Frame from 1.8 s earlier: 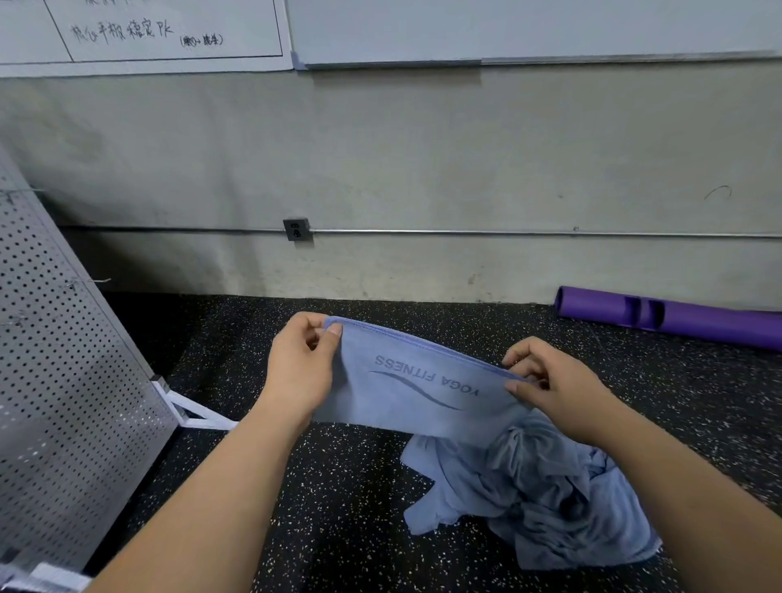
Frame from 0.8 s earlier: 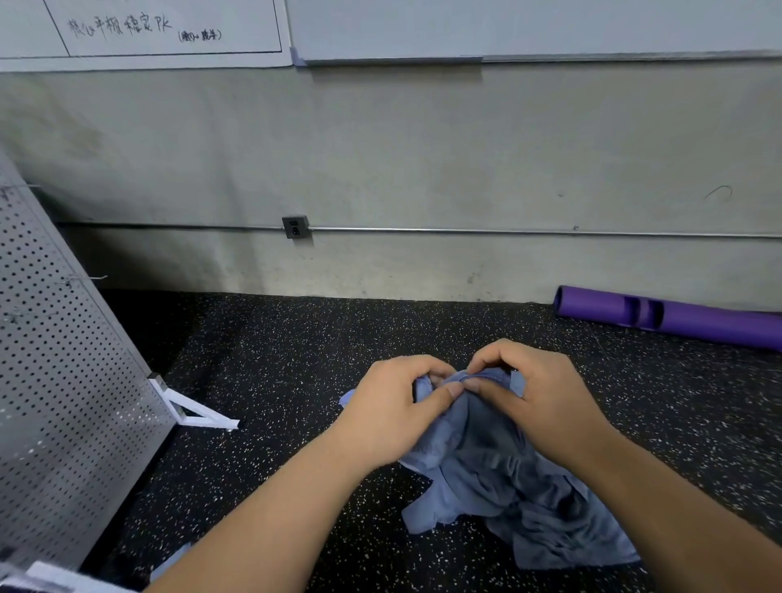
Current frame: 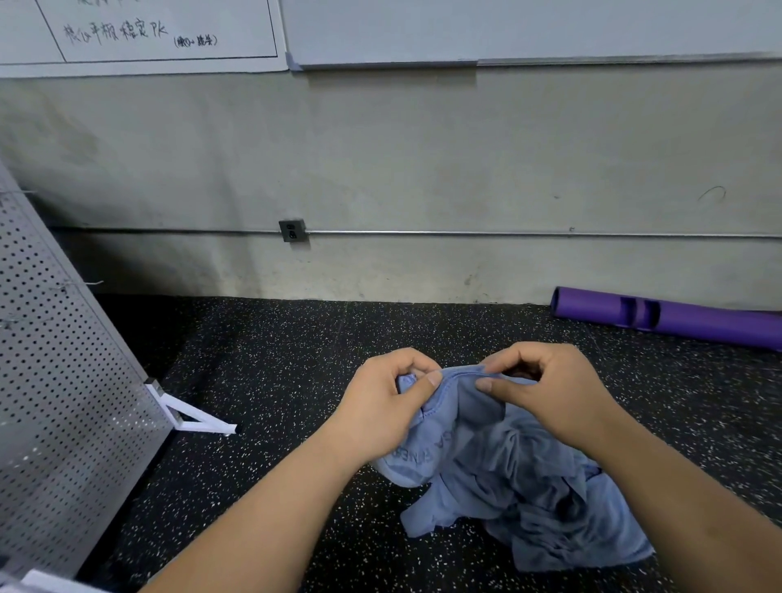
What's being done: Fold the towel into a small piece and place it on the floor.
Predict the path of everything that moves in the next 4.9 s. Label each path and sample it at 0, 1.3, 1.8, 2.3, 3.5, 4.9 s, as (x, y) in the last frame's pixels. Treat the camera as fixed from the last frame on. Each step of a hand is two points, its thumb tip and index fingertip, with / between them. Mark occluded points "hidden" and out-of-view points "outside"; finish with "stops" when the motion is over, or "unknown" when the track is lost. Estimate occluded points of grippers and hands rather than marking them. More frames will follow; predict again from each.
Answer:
blue Yoga Fitness towel: (437, 422) (448, 385) (447, 386) (451, 401) (428, 434) (430, 407)
left hand: (434, 375)/(440, 379) (342, 346)/(344, 340) (337, 349)/(339, 348) (297, 327)/(293, 321) (305, 372)/(301, 358) (330, 382)/(326, 393)
right hand: (480, 387)/(487, 376) (550, 369)/(556, 359) (546, 362)/(557, 359) (583, 319)/(582, 311) (526, 389)/(520, 359) (531, 383)/(520, 369)

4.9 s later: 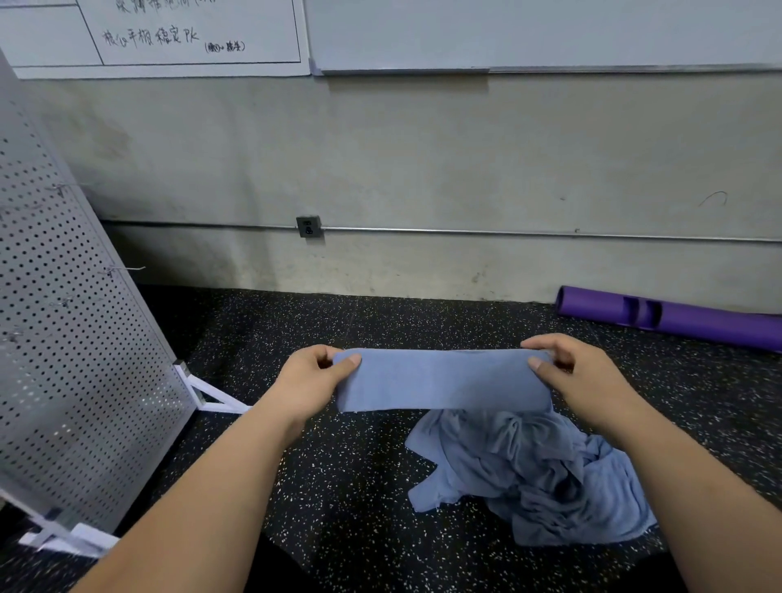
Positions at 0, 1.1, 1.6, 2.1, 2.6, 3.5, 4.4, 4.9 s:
blue Yoga Fitness towel: (442, 379) (444, 377) (440, 380) (435, 396) (429, 383) (435, 357) (373, 406) (299, 477)
left hand: (355, 356)/(351, 366) (358, 368)/(352, 341) (352, 375)/(359, 358) (368, 365)/(375, 361) (415, 379)/(397, 338) (391, 353)/(394, 348) (350, 350)/(344, 375) (268, 443)/(266, 465)
right hand: (532, 361)/(523, 348) (533, 365)/(523, 349) (527, 384)/(518, 363) (505, 376)/(491, 358) (446, 383)/(435, 335) (471, 327)/(461, 329) (373, 367)/(366, 368) (283, 449)/(289, 447)

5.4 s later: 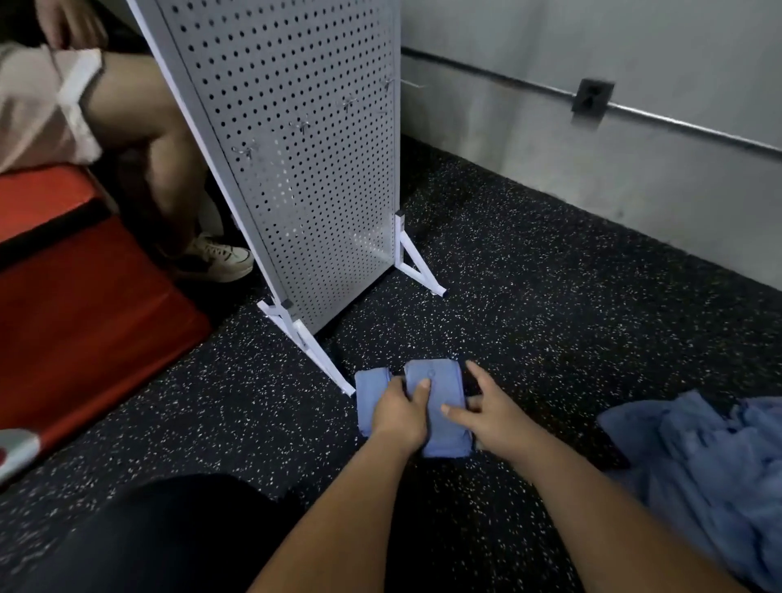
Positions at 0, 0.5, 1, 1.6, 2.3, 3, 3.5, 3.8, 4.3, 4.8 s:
blue Yoga Fitness towel: (440, 407) (422, 395) (410, 390) (411, 386) (418, 387) stops
left hand: (425, 377)/(414, 382) (415, 402)/(395, 381) (406, 413)/(388, 385) (409, 416)/(394, 381) (564, 470)/(544, 423) (695, 547)/(680, 494) (701, 556)/(689, 503) (742, 550)/(740, 499) outside outside
right hand: (444, 408)/(464, 362) (436, 396)/(433, 375) (430, 402)/(417, 374) (428, 400)/(425, 371) (592, 482)/(607, 447) (753, 584)/outside outside outside outside outside

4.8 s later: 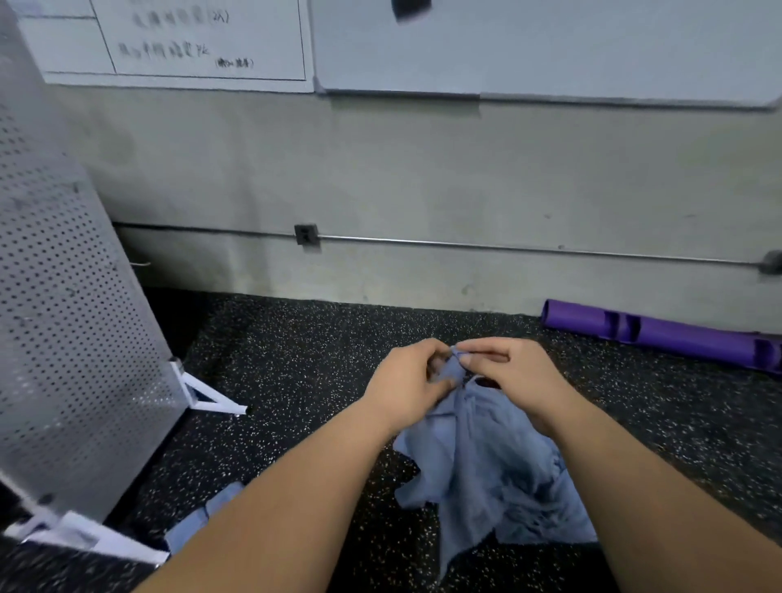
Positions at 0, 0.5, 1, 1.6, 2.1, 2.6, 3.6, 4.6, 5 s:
blue Yoga Fitness towel: (462, 459) (411, 446) (425, 411) (429, 407) (448, 413) (439, 431) (439, 406) (446, 406) (449, 423)
left hand: (455, 381)/(452, 360) (388, 349)/(403, 348) (406, 352)/(404, 354) (399, 334)/(388, 340) (424, 341)/(423, 324) (442, 353)/(440, 358) (416, 338)/(418, 331) (420, 347)/(421, 332) (443, 359)/(442, 355)
right hand: (464, 364)/(458, 348) (453, 368)/(452, 363) (452, 351)/(450, 350) (485, 365)/(488, 371) (467, 347)/(460, 352) (456, 348)/(451, 348) (470, 338)/(470, 342) (468, 358)/(472, 357) (450, 359)/(452, 356)

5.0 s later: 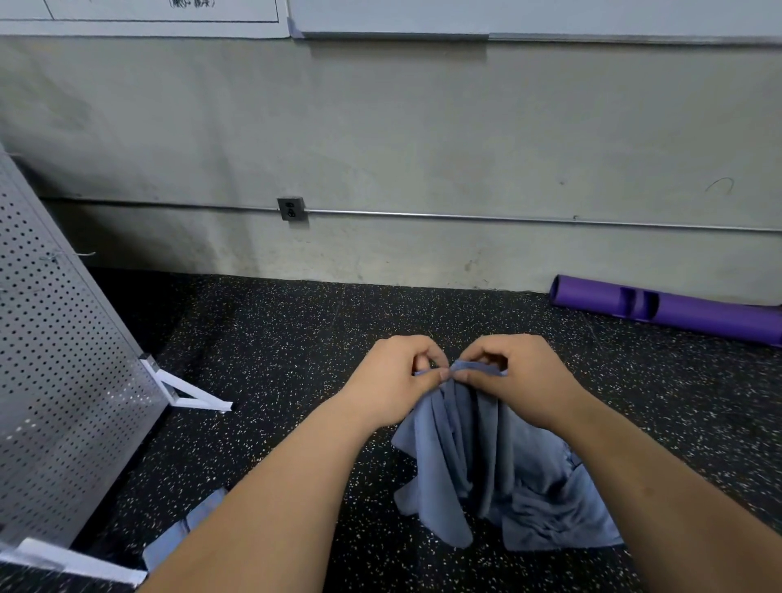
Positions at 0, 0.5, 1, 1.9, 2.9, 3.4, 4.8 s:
blue Yoga Fitness towel: (455, 440) (444, 426) (454, 439) (437, 393) (426, 430) (461, 440) (440, 444)
left hand: (447, 373)/(446, 368) (419, 348)/(419, 355) (450, 375)/(454, 354) (379, 344)/(377, 353) (433, 353)/(434, 339) (455, 365)/(451, 349) (456, 372)/(451, 371)
right hand: (456, 374)/(459, 370) (474, 375)/(477, 375) (465, 369)/(465, 368) (509, 372)/(508, 372) (464, 365)/(463, 361) (465, 368)/(463, 357) (462, 380)/(464, 376)

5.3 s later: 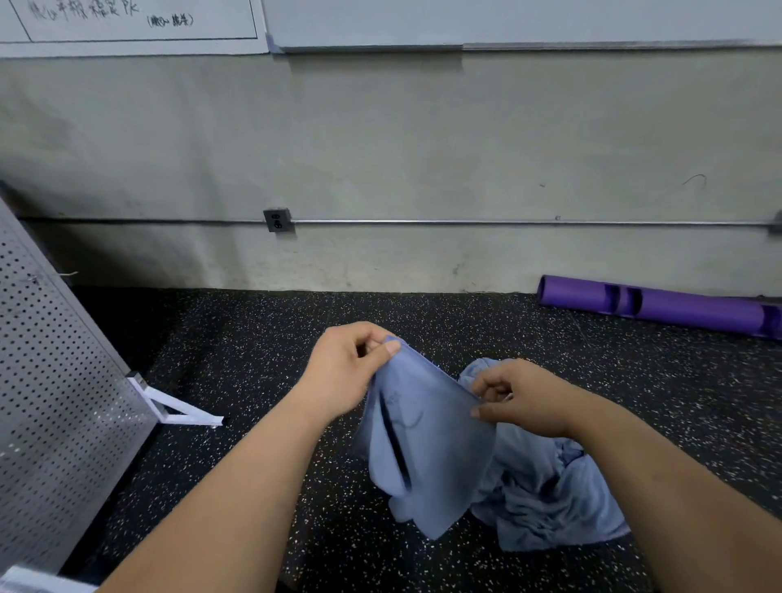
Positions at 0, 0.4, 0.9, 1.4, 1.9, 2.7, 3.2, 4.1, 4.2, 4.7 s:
blue Yoga Fitness towel: (428, 434) (420, 418) (412, 412) (443, 402) (449, 403) (452, 390) (458, 389) (438, 378) (437, 382) (445, 409)
left hand: (392, 347)/(398, 348) (347, 326)/(352, 324) (313, 329)/(315, 330) (324, 345)/(324, 344) (329, 338)/(332, 343) (326, 328)/(328, 326) (321, 325)/(325, 326) (319, 319)/(320, 318) (320, 320)/(322, 321) (349, 339)/(352, 349)
right hand: (473, 415)/(473, 409) (504, 407)/(513, 418) (533, 386)/(546, 388) (567, 354)/(571, 336) (574, 357)/(575, 355) (573, 342)/(570, 341) (573, 332)/(570, 331) (573, 332)/(570, 335) (575, 331)/(571, 335) (538, 338)/(531, 344)

